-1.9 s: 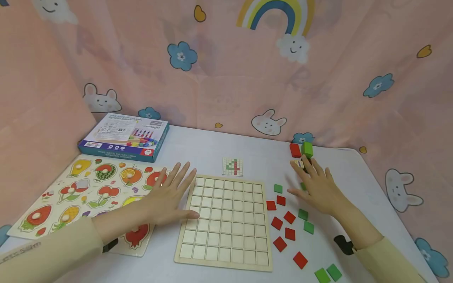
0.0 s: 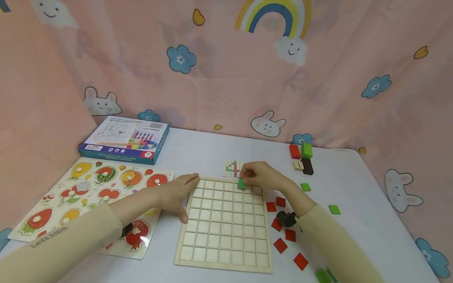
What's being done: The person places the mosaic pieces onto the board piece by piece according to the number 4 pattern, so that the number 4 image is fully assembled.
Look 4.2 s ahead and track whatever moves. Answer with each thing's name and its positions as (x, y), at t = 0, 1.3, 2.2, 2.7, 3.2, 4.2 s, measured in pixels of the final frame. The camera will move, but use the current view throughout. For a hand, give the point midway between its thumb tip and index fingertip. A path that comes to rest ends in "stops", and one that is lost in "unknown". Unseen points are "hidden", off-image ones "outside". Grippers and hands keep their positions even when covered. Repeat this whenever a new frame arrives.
green square tile: (303, 215) (303, 215) (304, 215) (298, 201) (253, 190) (228, 196)
right hand: (244, 181) (274, 185) (304, 216) (300, 201) (254, 188) (228, 194)

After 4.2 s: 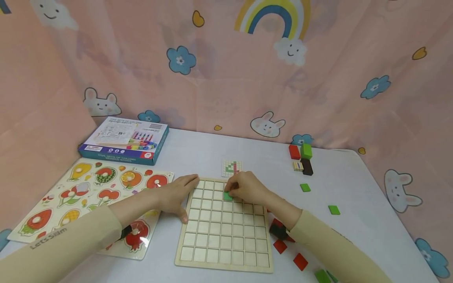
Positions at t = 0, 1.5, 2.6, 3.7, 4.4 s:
lime green square tile: (305, 187) (305, 187) (275, 185) (218, 204) (216, 205)
right hand: (228, 195) (305, 187) (278, 184) (219, 203) (218, 203)

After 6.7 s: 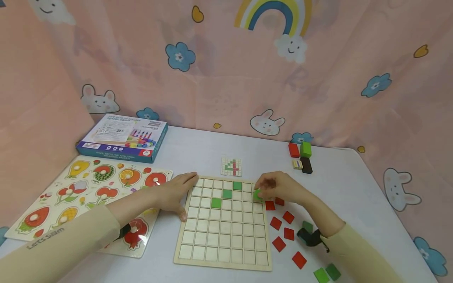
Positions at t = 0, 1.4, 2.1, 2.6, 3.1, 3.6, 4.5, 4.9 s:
lime green square tile: (258, 196) (204, 212) stops
green square tile: (307, 226) (307, 226) (307, 226) (307, 226) (308, 226) (304, 214) (218, 215) (206, 220)
right hand: (258, 193) (206, 209) (287, 202) (311, 225) (308, 226) (307, 212) (220, 214) (207, 219)

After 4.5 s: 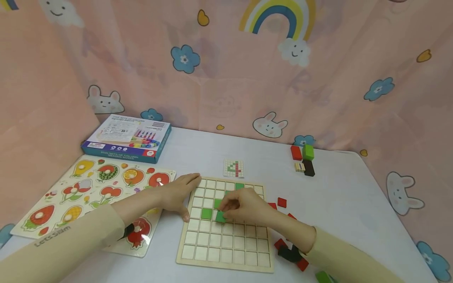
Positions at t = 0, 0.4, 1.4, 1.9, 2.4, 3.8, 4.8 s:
green square tile: (221, 216) (208, 221) (205, 225) stops
lime green square tile: (323, 278) (323, 278) (323, 278) (323, 278) (323, 277) (237, 213) (216, 227)
right hand: (223, 215) (210, 219) (231, 217) (309, 255) (317, 267) (237, 212) (218, 226)

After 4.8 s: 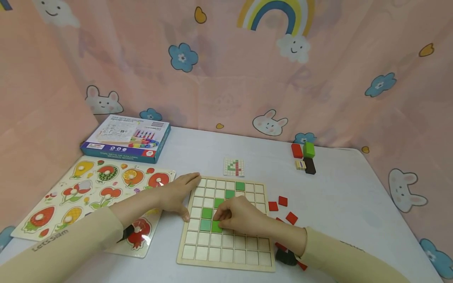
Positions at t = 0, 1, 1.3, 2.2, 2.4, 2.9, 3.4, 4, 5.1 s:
green square tile: hidden (334, 274) (329, 263) (303, 212) (284, 208) (235, 220) (228, 228) stops
right hand: (218, 225) (320, 262) (319, 252) (301, 215) (283, 210) (236, 218) (230, 227) (239, 209) (283, 201)

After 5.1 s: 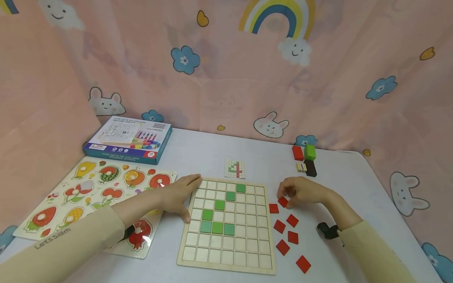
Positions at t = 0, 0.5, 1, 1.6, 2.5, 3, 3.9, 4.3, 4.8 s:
red square tile: (283, 202) (280, 192) (249, 191) (240, 197) stops
red square tile: (274, 208) (274, 208) (274, 208) (274, 208) (274, 208) (273, 208) (265, 194) (244, 201) (241, 207)
right hand: (284, 203) (280, 191) (251, 189) (242, 195) (269, 194) (274, 208) (265, 194) (246, 200) (243, 206)

